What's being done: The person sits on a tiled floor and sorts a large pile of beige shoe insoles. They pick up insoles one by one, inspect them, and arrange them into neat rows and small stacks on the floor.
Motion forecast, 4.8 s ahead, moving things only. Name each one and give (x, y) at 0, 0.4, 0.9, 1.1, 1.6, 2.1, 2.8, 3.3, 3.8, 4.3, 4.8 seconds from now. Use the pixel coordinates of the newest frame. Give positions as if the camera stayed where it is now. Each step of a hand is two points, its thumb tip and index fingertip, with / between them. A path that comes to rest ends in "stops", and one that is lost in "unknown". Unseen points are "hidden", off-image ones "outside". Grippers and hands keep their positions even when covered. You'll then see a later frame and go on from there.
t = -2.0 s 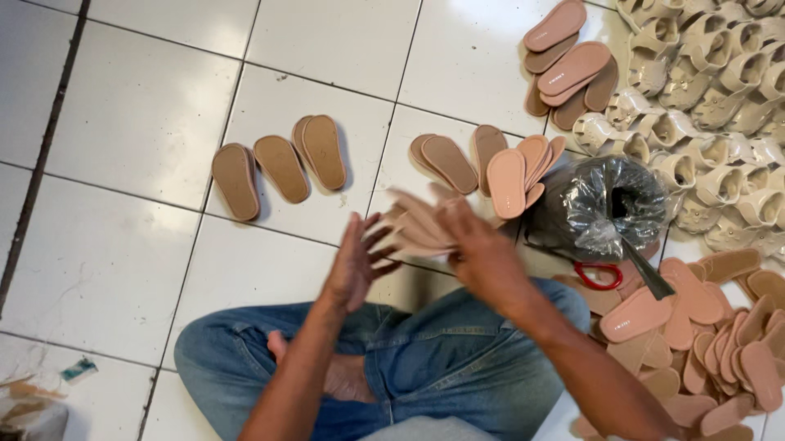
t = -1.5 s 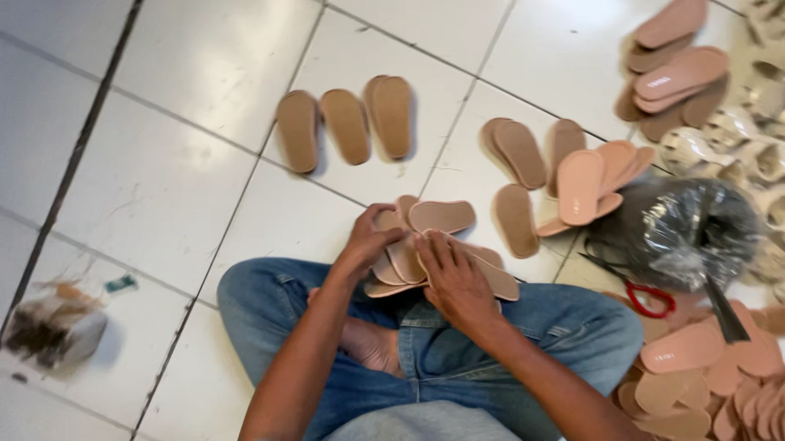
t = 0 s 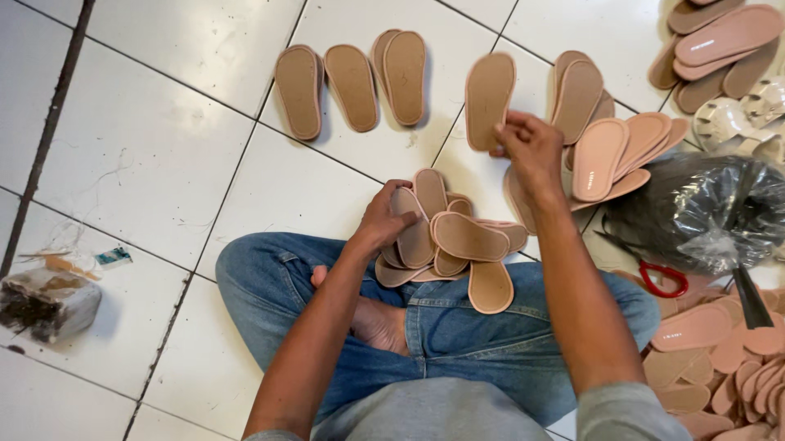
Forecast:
tan insole: (489, 102) (525, 122) (530, 124) (530, 124) (530, 124) (530, 124) (530, 124) (587, 122) hidden hidden hidden
tan insole: (520, 198) (520, 198) (520, 198) (520, 198) (520, 198) hidden hidden (552, 222) (561, 207) stops
fanned stack of pink insoles: (617, 156) (617, 156) (617, 156) (617, 156) (617, 156) (617, 156) (617, 156) (636, 132) (615, 133) stops
small pile of brown insoles: (577, 96) (577, 96) (577, 96) (577, 96) (577, 96) (577, 96) (577, 96) (620, 96) (584, 131) stops
tan insole: (411, 228) (412, 223) (390, 183) (398, 211) (433, 175) (459, 75) stops
tan insole with pink rim: (470, 236) (470, 236) (461, 231) (463, 231) (467, 232) (470, 234) (470, 234) (470, 234) (474, 207) (478, 177) (474, 173)
left hand: (418, 218)/(410, 188) (410, 210)/(401, 181) (367, 187)/(361, 178) (370, 207)/(366, 192) (419, 207)/(415, 197) (406, 213)/(402, 204) (422, 219)/(421, 193) (406, 200)/(403, 178) (427, 206)/(425, 183) (458, 206)/(463, 183) (447, 205)/(452, 179)
right hand: (498, 131)/(499, 119) (531, 147)/(543, 128) (453, 214)/(460, 183) (429, 215)/(438, 173) (438, 194)/(445, 177) (472, 86)/(492, 74) (479, 159)/(492, 140) (542, 176)/(549, 149) (484, 220)/(489, 209) (498, 198)/(488, 185) (491, 204)/(484, 188)

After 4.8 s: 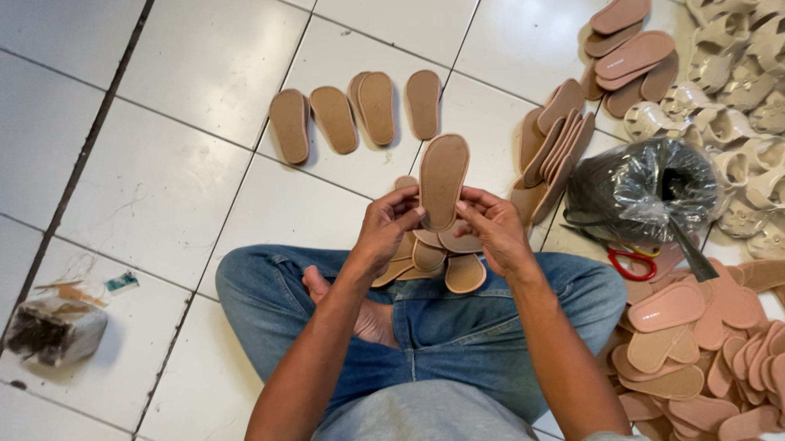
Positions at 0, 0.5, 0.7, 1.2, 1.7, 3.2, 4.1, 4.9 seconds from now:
tan insole with pink rim: (443, 181) (442, 169) (444, 155) (427, 140) (485, 100) (485, 100) (485, 100) hidden
tan insole with pink rim: (465, 272) (465, 272) (465, 272) (465, 272) (465, 272) (430, 241) (493, 113) (462, 103)
left hand: (422, 211)/(425, 189) (350, 240)/(347, 220) (319, 264)/(312, 249) (349, 255)/(343, 246) (351, 258)/(346, 250) (419, 237)/(417, 224) (368, 227)/(375, 223) (366, 231)/(374, 229)
right hand: (460, 207)/(454, 194) (455, 202)/(451, 190) (453, 193)/(452, 181) (442, 167)/(443, 156) (434, 136)/(452, 118) (482, 173)/(476, 185) (509, 141)/(509, 140) (498, 114)/(502, 114)

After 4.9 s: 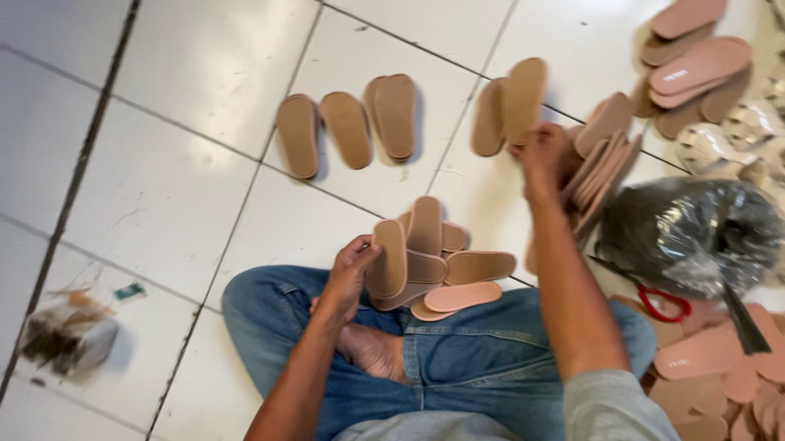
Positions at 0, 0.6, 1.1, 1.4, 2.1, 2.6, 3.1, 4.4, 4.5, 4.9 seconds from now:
stack of tan insoles: (298, 136) (301, 130) (249, 151) (240, 153) (232, 161) stops
yellowish tan insole: (347, 130) (347, 130) (340, 123) (292, 135) (271, 149) stops
stack of tan insoles: (392, 116) (392, 116) (392, 116) (392, 116) (379, 113) (318, 131) stops
tan insole: (524, 102) (551, 106) stops
tan insole: (388, 258) (310, 183) (279, 196) (272, 197) (249, 233) (277, 212) (356, 220) (446, 119) (444, 111) (444, 111)
tan insole: (424, 227) (424, 227) (424, 227) (424, 227) (424, 227) (424, 227) (424, 227) (424, 227) (424, 227) (443, 158)
left hand: (378, 246)/(387, 242) (298, 152)/(289, 146) (266, 174)/(262, 175) (259, 177)/(244, 172) (233, 202)/(230, 193) (265, 207)/(270, 192) (343, 233)/(343, 210) (356, 236)/(355, 226) (366, 240)/(363, 225) (389, 259)/(389, 244)
right hand: (530, 119)/(534, 118) (319, 146)/(328, 135) (333, 159)/(352, 132) (305, 172)/(319, 135) (375, 148)/(399, 102) (331, 169)/(344, 141) (381, 200)/(378, 172) (457, 142)/(468, 139) (451, 168)/(468, 153) (479, 157)/(487, 146)

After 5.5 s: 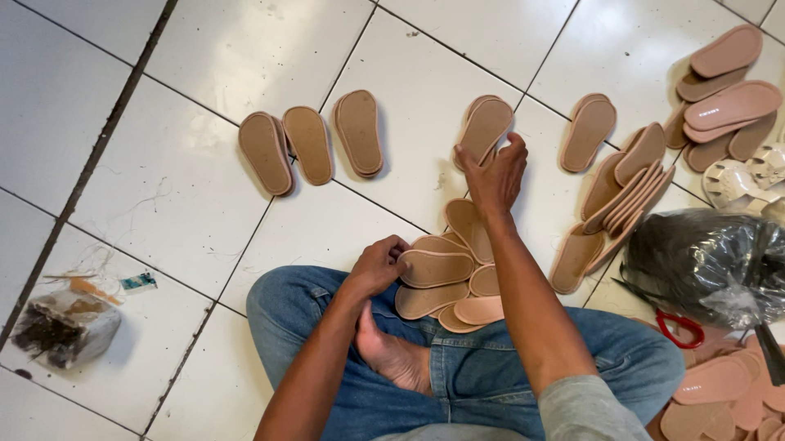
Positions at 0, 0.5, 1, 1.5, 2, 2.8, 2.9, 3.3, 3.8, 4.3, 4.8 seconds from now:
tan insole: (485, 131) (453, 132) (453, 132) (453, 132) (453, 132) hidden hidden hidden hidden hidden hidden
tan insole: (435, 267) (431, 254) (430, 225) (467, 147) (477, 112) (457, 130) stops
tan insole: hidden hidden hidden (444, 255) (444, 255) (411, 217) (412, 227) (414, 232) (541, 131) stops
tan insole: (505, 281) (505, 281) (505, 281) (505, 281) (505, 281) (505, 281) (505, 281) (505, 281) (505, 281) (513, 266) (508, 167)
left hand: (411, 263)/(410, 250) (403, 246)/(411, 235) (388, 226)/(388, 212) (396, 286)/(390, 266) (398, 286)/(391, 266) (398, 209)/(396, 202) (394, 207)/(394, 204) (384, 215)/(388, 207) (403, 250)/(403, 238) (405, 248)/(404, 237) (417, 231)/(412, 218)
right hand: (463, 151)/(511, 134) (457, 176)/(466, 158) (460, 238)/(458, 231) (474, 181)/(473, 174) (489, 153)/(487, 150) (453, 294)/(453, 276) (455, 259)/(460, 232) (438, 255)/(439, 234) (536, 161)/(542, 158) (517, 268)/(515, 258) (514, 181)/(515, 172)

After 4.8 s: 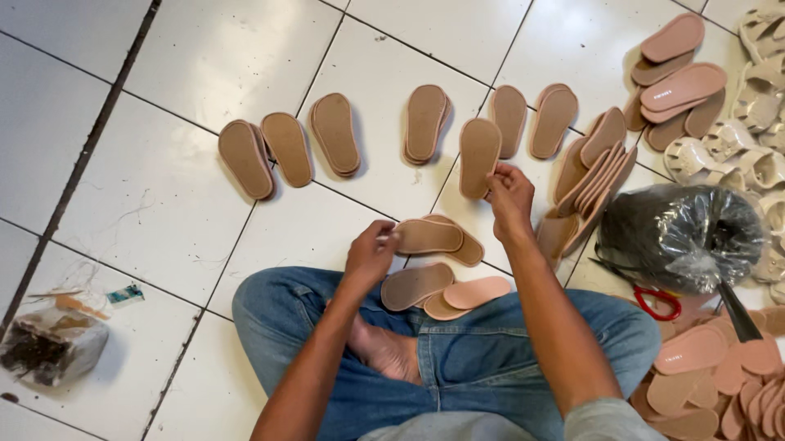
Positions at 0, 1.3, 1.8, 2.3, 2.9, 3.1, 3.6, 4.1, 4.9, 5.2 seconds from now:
tan insole: (424, 123) (424, 123) (424, 123) (424, 123) (424, 123) (424, 123) (424, 123) (424, 123) (424, 123) (396, 110)
tan insole: (478, 158) (443, 134) (443, 134) (443, 134) (443, 134) (443, 134) (443, 134) (443, 134) (444, 129) (444, 127)
tan insole: hidden (520, 118) (510, 121) (524, 124) (539, 134) stops
small stack of tan insoles: hidden hidden (523, 114) (498, 135) stops
yellowish tan insole: (461, 245) (461, 245) (461, 245) (461, 245) (461, 245) (461, 245) (508, 219) (438, 200) (492, 111) (441, 99)
tan insole: (428, 236) (440, 231) (440, 231) (440, 231) (440, 231) (438, 239) (414, 242) (382, 258) hidden hidden
left hand: (399, 228)/(394, 216) (462, 203)/(447, 173) (500, 133)/(477, 117) (491, 165)/(471, 134) (397, 227)/(393, 200) (407, 253)/(404, 217) (391, 230)/(391, 223) (372, 237)/(371, 223) (453, 180)/(438, 150) (417, 157)/(376, 120)
right hand: (488, 174)/(489, 166) (528, 137)/(533, 141) (522, 133)/(521, 136) (534, 140)/(524, 141) (519, 165)/(540, 162) (464, 234)/(477, 216) (476, 219)/(474, 218) (457, 208)/(456, 203) (496, 151)/(495, 150) (451, 138)/(449, 138)

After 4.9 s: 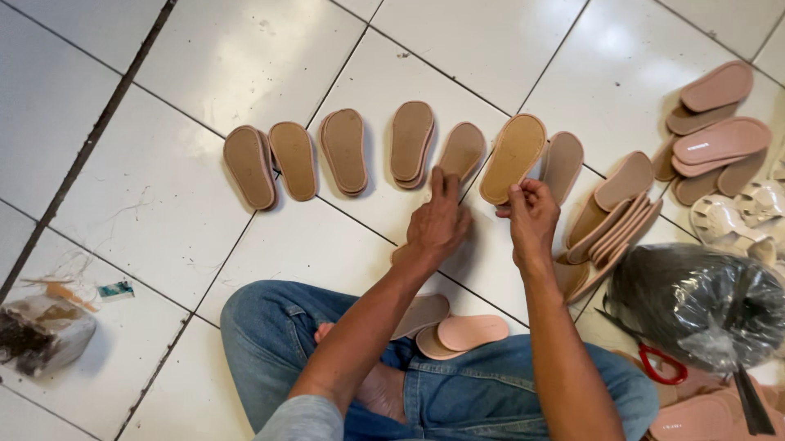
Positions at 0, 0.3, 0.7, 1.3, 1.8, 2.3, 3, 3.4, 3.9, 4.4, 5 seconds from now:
stack of tan insoles: (345, 151) (345, 151) (345, 151) (333, 145) (326, 150) stops
yellowish tan insole: (513, 159) (459, 140) (451, 142) (388, 152) (371, 153) stops
tan insole: hidden hidden hidden hidden hidden hidden (393, 232) (414, 237) (559, 163) stops
pink insole with tan underside: (473, 332) (473, 332) (473, 332) (473, 332) (473, 332) (473, 332) (473, 332) (473, 332) (473, 332) (458, 334) (481, 241)
tan insole: (422, 315) (422, 315) (422, 315) (422, 315) (422, 315) (422, 315) (422, 315) (422, 315) (422, 315) (411, 314) (416, 261)
left hand: (464, 207)/(452, 175) (430, 179)/(391, 136) (429, 187)/(389, 145) (364, 177)/(322, 157) (359, 184)/(307, 159) (393, 196)/(370, 166) (388, 171)/(381, 171) (397, 211)/(404, 205) (411, 273)/(409, 255) (406, 309)/(401, 288) (405, 254)/(411, 246)
right hand: (513, 181)/(512, 179) (467, 162)/(465, 161) (458, 164)/(458, 161) (399, 171)/(405, 170) (383, 179)/(395, 164) (398, 170)/(428, 146) (412, 237)/(421, 220) (425, 259)/(425, 246) (544, 193)/(552, 185) (454, 347)/(455, 313) (501, 239)/(497, 230)

